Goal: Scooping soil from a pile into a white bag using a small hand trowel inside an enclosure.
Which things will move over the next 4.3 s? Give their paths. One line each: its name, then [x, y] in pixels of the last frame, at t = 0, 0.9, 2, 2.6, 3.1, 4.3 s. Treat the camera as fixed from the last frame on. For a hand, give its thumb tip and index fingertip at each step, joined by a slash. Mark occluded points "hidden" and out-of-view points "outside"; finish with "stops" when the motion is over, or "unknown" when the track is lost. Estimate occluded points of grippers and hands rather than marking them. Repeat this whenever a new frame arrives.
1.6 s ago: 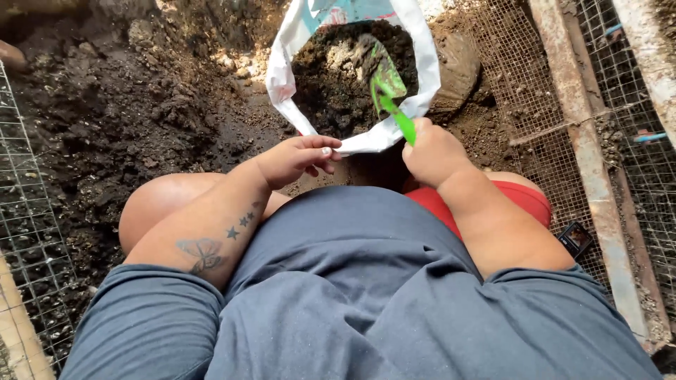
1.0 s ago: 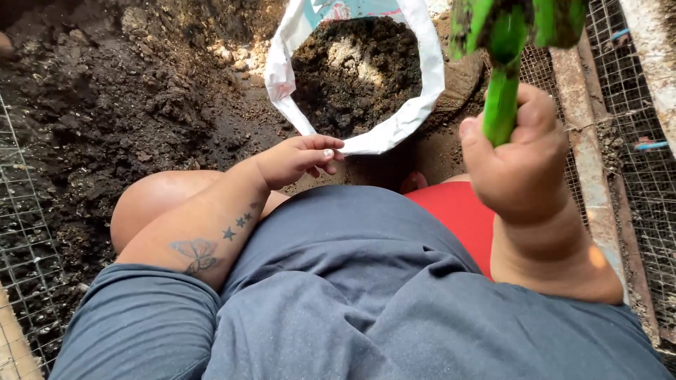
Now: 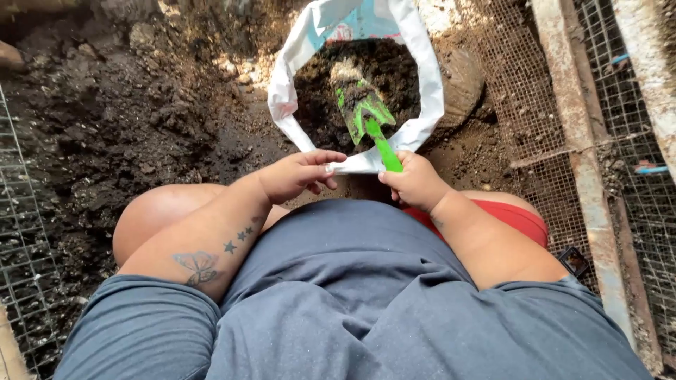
right hand: [382, 178]/[383, 173] [379, 174]/[381, 169] [377, 174]/[383, 177] [376, 164]/[381, 162] [377, 165]/[379, 162] [380, 180]/[376, 171]

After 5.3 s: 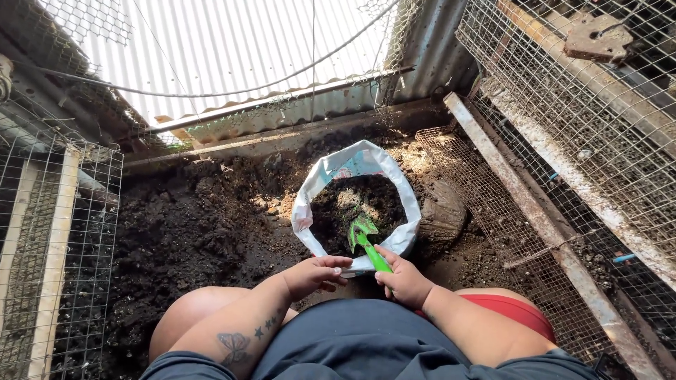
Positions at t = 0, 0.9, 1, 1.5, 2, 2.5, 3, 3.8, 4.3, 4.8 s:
green hand trowel: [362, 236] [362, 238] [363, 238] [364, 240] [360, 238] [360, 231] [351, 233] [325, 235] [268, 220] [224, 214]
left hand: [339, 273]/[350, 261] [341, 275]/[353, 266] [341, 275]/[352, 267] [334, 275]/[341, 270] [324, 279]/[336, 276] [321, 274]/[340, 260] [341, 271]/[355, 247] [337, 262]/[340, 262] [283, 239]/[281, 237] [233, 223]/[234, 222]
right hand: [378, 276]/[376, 250] [379, 277]/[375, 251] [380, 277]/[376, 251] [379, 279]/[378, 253] [379, 280]/[378, 252] [376, 274]/[375, 243] [375, 270]/[370, 245] [349, 281]/[355, 241] [368, 270]/[376, 230] [370, 261]/[373, 224]

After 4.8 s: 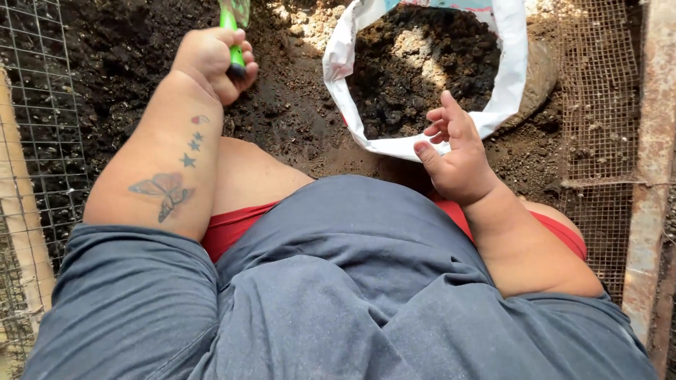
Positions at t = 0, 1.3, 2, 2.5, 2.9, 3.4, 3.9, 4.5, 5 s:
green hand trowel: [229, 19] [266, 60] [278, 58] outside outside [311, 20] [260, 66] [270, 110] [286, 120]
left hand: [242, 39]/[244, 37] [272, 82]/[275, 84] [279, 86]/[281, 95] [300, 23]/[300, 11] [317, 16]/outside [304, 45]/[305, 42] [269, 94]/[256, 76] [278, 123]/[276, 130] [275, 122]/[273, 125]
right hand: [421, 146]/[446, 97] [420, 120]/[439, 64] [412, 120]/[425, 64] [420, 122]/[430, 66] [423, 119]/[431, 65] [419, 122]/[425, 68] [412, 164]/[427, 107] [408, 175]/[421, 120] [403, 168]/[411, 116]

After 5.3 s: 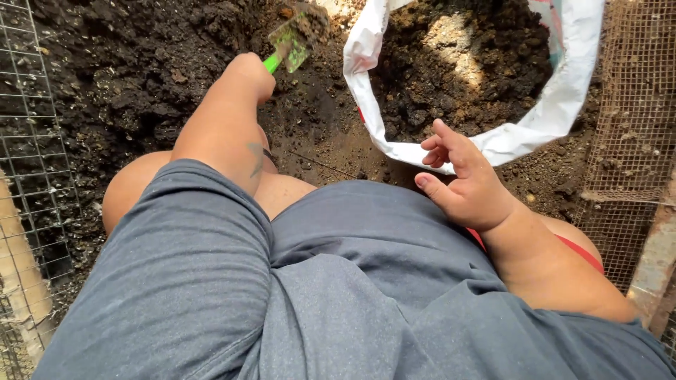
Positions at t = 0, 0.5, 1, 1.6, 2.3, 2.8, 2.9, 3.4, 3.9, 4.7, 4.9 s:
green hand trowel: [283, 51] outside [413, 77] [404, 74] [413, 73] [410, 84] [415, 82] [413, 89] [407, 64] [416, 84] [419, 90]
left hand: [264, 85]/[260, 87] [263, 39]/[270, 34] [370, 121]/[361, 110] [358, 131]/[362, 105] [377, 146]/[372, 110] [375, 143]/[369, 109] [377, 142]/[372, 106] [370, 133]/[372, 94] [366, 114]/[365, 105] [371, 134]/[376, 132] [373, 134]/[377, 131]
right hand: [419, 179]/[437, 123] [499, 184]/[553, 133] [507, 160]/[569, 126] [492, 160]/[546, 119] [463, 157]/[506, 116] [453, 162]/[484, 125] [450, 164]/[476, 129] [428, 181]/[438, 151] [424, 180]/[427, 152] [422, 189]/[430, 144] [423, 184]/[430, 137]

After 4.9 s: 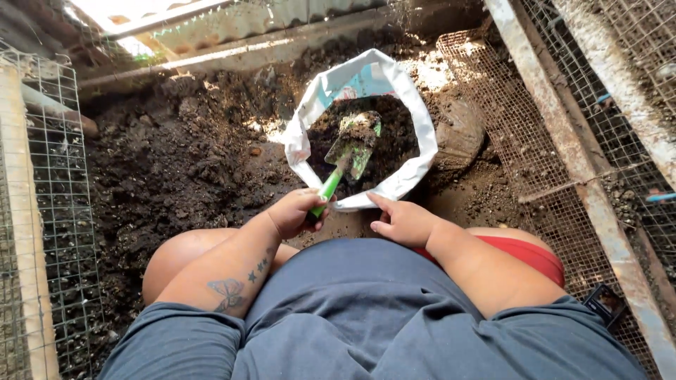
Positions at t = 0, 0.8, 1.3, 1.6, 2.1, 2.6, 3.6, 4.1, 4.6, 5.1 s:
green hand trowel: [345, 164] [347, 151] [343, 148] [327, 129] [278, 126] [288, 120] [321, 145] [440, 118] [382, 151] [370, 174]
left hand: [324, 202]/[328, 201] [328, 193]/[333, 191] [330, 193]/[333, 190] [316, 181]/[320, 172] [307, 161]/[310, 156] [313, 147]/[322, 144] [336, 186]/[340, 174] [342, 216]/[342, 197] stops
right hand: [373, 226]/[368, 193] [379, 210]/[374, 205] [371, 223]/[364, 207] [367, 204]/[363, 167] [300, 194]/[304, 165] [308, 168]/[303, 156] [333, 198]/[328, 193] [408, 180]/[414, 164] [381, 207]/[387, 208] [376, 221]/[379, 226]

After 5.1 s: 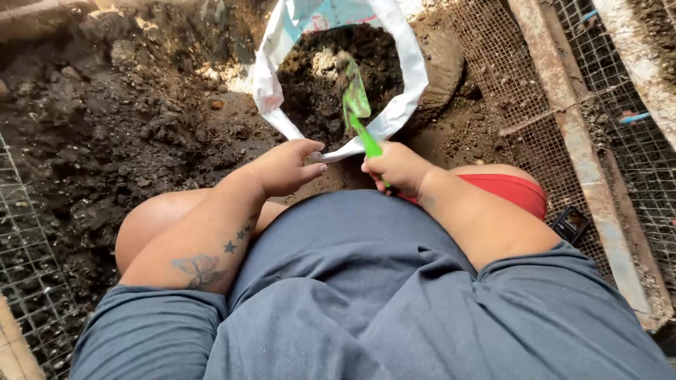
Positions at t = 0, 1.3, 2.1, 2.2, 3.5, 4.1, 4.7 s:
green hand trowel: [355, 116] [363, 109] [379, 93] [416, 72] [355, 120] [415, 73] [376, 104]
left hand: [324, 166]/[321, 146] [321, 164]/[320, 149] [321, 166]/[321, 150] [321, 163]/[320, 149] [315, 167]/[317, 168] stops
right hand: [364, 168]/[368, 172] [372, 156]/[374, 155] [379, 151]/[381, 150] [401, 147]/[402, 136] [373, 168]/[382, 161] [407, 130]/[412, 118] [382, 162]/[379, 152]

